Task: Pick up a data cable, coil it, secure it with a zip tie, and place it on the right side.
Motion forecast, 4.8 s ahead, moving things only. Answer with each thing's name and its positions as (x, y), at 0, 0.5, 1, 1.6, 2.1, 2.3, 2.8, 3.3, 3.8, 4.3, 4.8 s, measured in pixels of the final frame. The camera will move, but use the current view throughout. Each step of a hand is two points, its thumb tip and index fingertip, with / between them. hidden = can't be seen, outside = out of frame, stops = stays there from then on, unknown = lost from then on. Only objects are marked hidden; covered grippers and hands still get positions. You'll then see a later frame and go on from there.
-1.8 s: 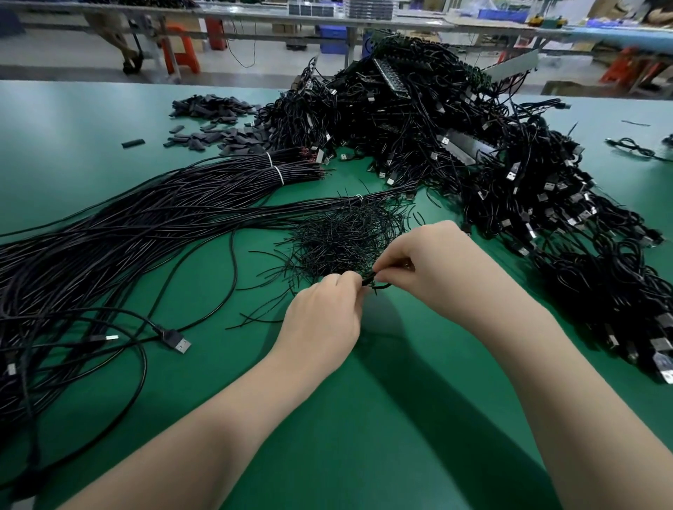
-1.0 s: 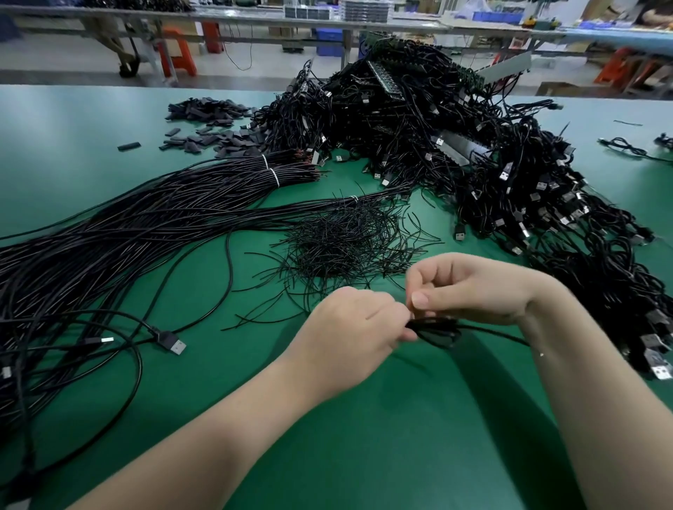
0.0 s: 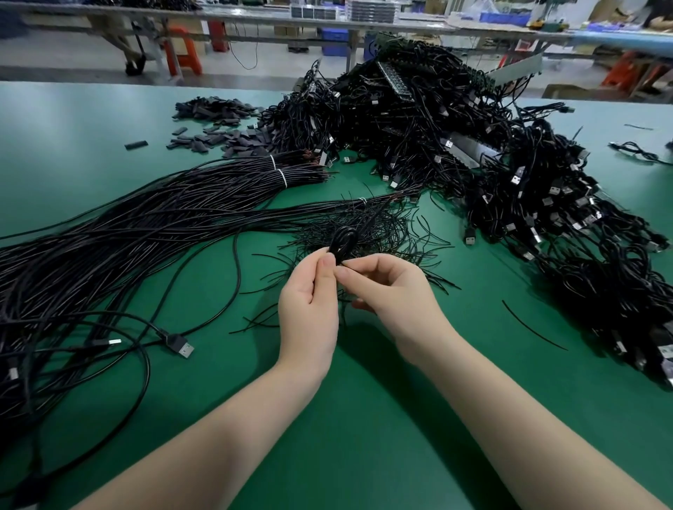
black USB data cable: (341, 252) (344, 250) (385, 288) (380, 295) (391, 307) (376, 295) (390, 299) (385, 310) (376, 285) (374, 299) (382, 285)
thin black twist tie: (338, 267) (344, 261) (399, 285) (392, 284) (404, 299) (392, 283) (406, 291) (400, 288) (391, 275) (384, 282) (390, 280)
left hand: (326, 254)/(335, 242) (333, 248)/(341, 239) (392, 290)/(389, 288) (389, 277)/(389, 292) (410, 293)/(411, 306) (386, 274)/(395, 286) (400, 288)/(414, 301) (403, 281)/(411, 296) (381, 274)/(395, 268) (386, 279)/(394, 291) (383, 281)/(394, 276)
right hand: (333, 272)/(338, 271) (340, 264)/(348, 266) (391, 290)/(405, 293) (396, 287)/(401, 294) (422, 287)/(410, 284) (402, 292)/(403, 289) (401, 300)/(403, 303) (421, 275)/(410, 279) (386, 287)/(381, 288) (408, 279)/(399, 287) (391, 286)/(387, 294)

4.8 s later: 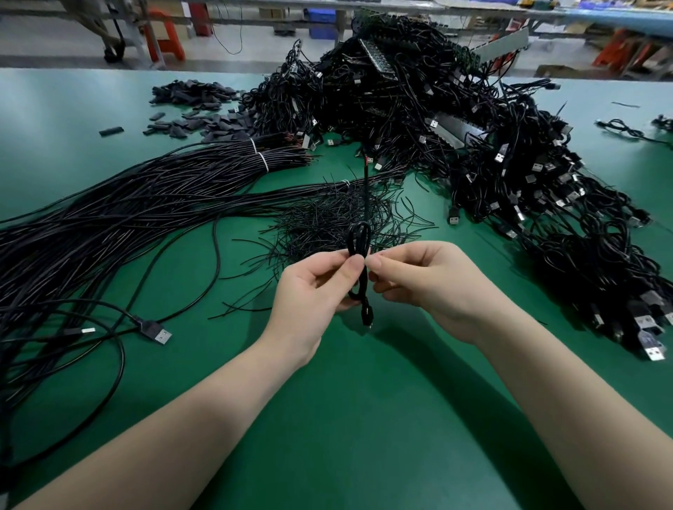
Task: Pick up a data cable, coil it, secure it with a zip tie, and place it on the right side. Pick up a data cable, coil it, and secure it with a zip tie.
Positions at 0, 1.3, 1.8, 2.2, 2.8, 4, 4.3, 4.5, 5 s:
black USB data cable: (361, 265) (356, 265) (359, 265) (360, 270) (361, 271) (594, 260) hidden hidden hidden
left hand: (361, 261)/(374, 256) (359, 258)/(367, 254) (361, 262)/(371, 262) (355, 247)/(372, 256) (359, 261)/(375, 259) (315, 250)/(331, 232) (297, 231)/(289, 196) (231, 172)/(240, 146) (173, 195)/(171, 197)
right hand: (368, 264)/(366, 273) (361, 256)/(365, 273) (370, 259)/(373, 267) (376, 257)/(369, 253) (361, 266)/(363, 242) (584, 245)/(609, 229) (538, 232)/(565, 204) (399, 270)/(405, 244) (419, 265)/(412, 254)

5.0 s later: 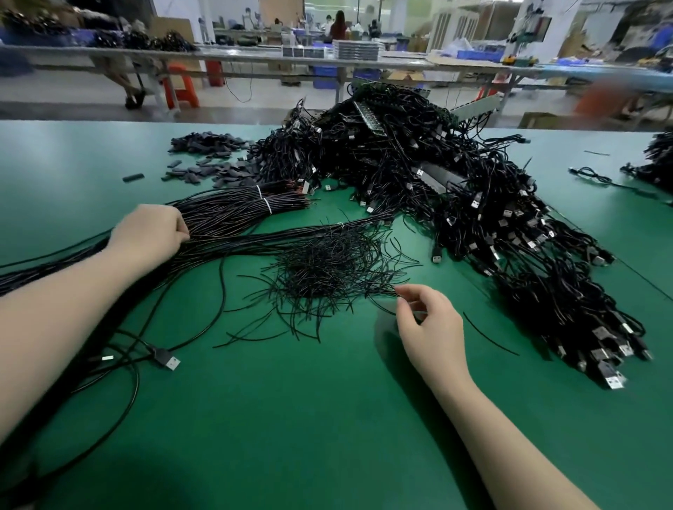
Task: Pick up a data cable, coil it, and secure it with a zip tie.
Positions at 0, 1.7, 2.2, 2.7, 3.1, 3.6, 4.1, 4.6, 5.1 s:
black USB data cable: (187, 238) hidden (380, 132) (447, 269) (387, 214) (394, 271) (364, 301) (320, 313) (322, 313)
right hand: (400, 300)/(394, 290) (409, 297)/(401, 286) (481, 75)/(462, 71) (550, 307)/(569, 310) (386, 221)/(392, 229) (370, 203)/(361, 218) (343, 228)/(332, 243) (306, 281)/(298, 304) (305, 281)/(297, 303)

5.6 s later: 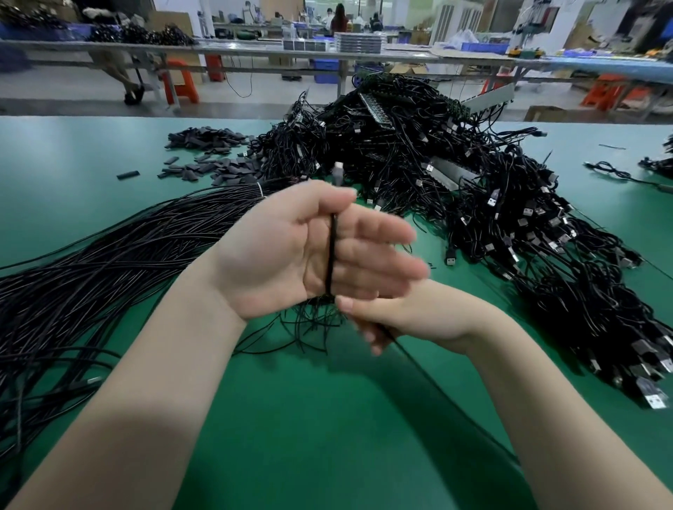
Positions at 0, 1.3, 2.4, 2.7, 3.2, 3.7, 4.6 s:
black USB data cable: (331, 268) (318, 251) (344, 240) (331, 224) (347, 243) (335, 208) (379, 234)
left hand: (357, 203)/(415, 251) (364, 194)/(402, 280) (368, 192)/(406, 247) (333, 156)/(381, 177) (381, 183)/(412, 229) (378, 200)/(380, 249) (352, 219)/(354, 193)
right hand: (336, 308)/(353, 330) (343, 286)/(387, 305) (389, 214)/(372, 221) (340, 247)/(362, 258) (333, 262)/(338, 252) (325, 261)/(353, 249) (371, 235)/(363, 267)

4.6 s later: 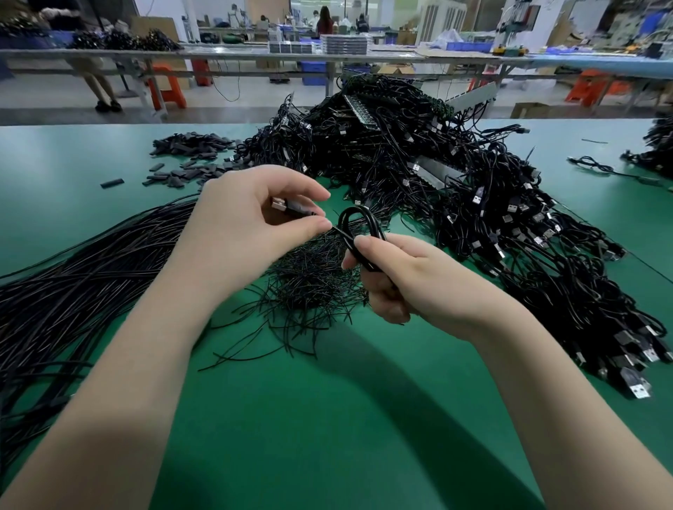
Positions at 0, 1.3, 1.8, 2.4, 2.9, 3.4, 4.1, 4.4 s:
black USB data cable: (361, 237) (353, 258) (347, 242) (348, 278) (343, 213) (351, 224) (374, 230) (363, 248)
left hand: (333, 222)/(334, 196) (357, 230)/(363, 231) (347, 215)/(354, 214) (355, 248)/(358, 254) (325, 186)/(338, 178) (339, 213)/(358, 209) (368, 240)/(380, 256) (362, 260)/(371, 273)
right hand: (353, 238)/(346, 270) (359, 246)/(356, 261) (391, 197)/(377, 216) (423, 191)/(408, 209) (359, 218)/(350, 230) (361, 212)/(357, 219) (363, 220)/(361, 235) (359, 231)/(357, 241)

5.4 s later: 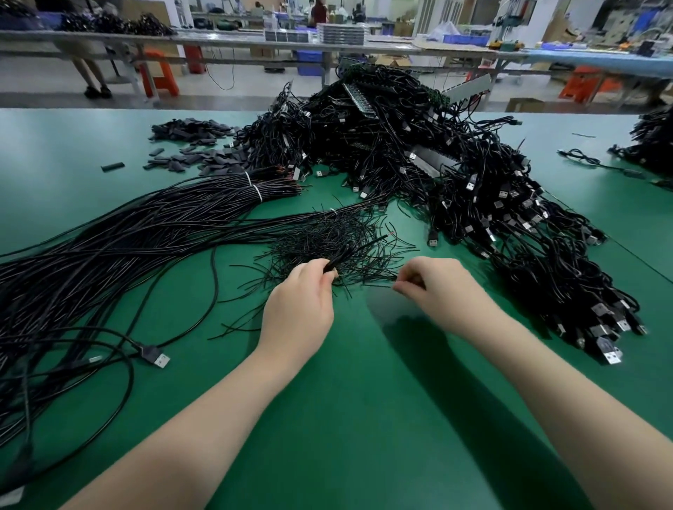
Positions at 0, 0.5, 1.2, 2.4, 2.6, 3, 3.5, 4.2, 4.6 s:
black USB data cable: (336, 261) (340, 274) (396, 292) (335, 262) (337, 262) (332, 286) (330, 287) (341, 256) (335, 260)
thin black twist tie: (387, 283) (344, 278) (379, 282) (334, 266) (336, 268) (342, 264) (341, 267) (352, 262) (345, 255)
left hand: (326, 270)/(327, 263) (339, 273)/(342, 266) (373, 294)/(371, 304) (326, 254)/(339, 281) (327, 260)/(340, 287) (338, 253)/(351, 272) (336, 255)/(349, 278) (355, 261)/(348, 256) (347, 251)/(348, 247)
right hand: (394, 283)/(398, 285) (347, 258)/(332, 263) (373, 275)/(387, 285) (330, 264)/(342, 264) (332, 268)/(342, 266) (339, 261)/(349, 269) (339, 265)/(347, 268) (339, 262)/(350, 270) (342, 261)/(337, 262)

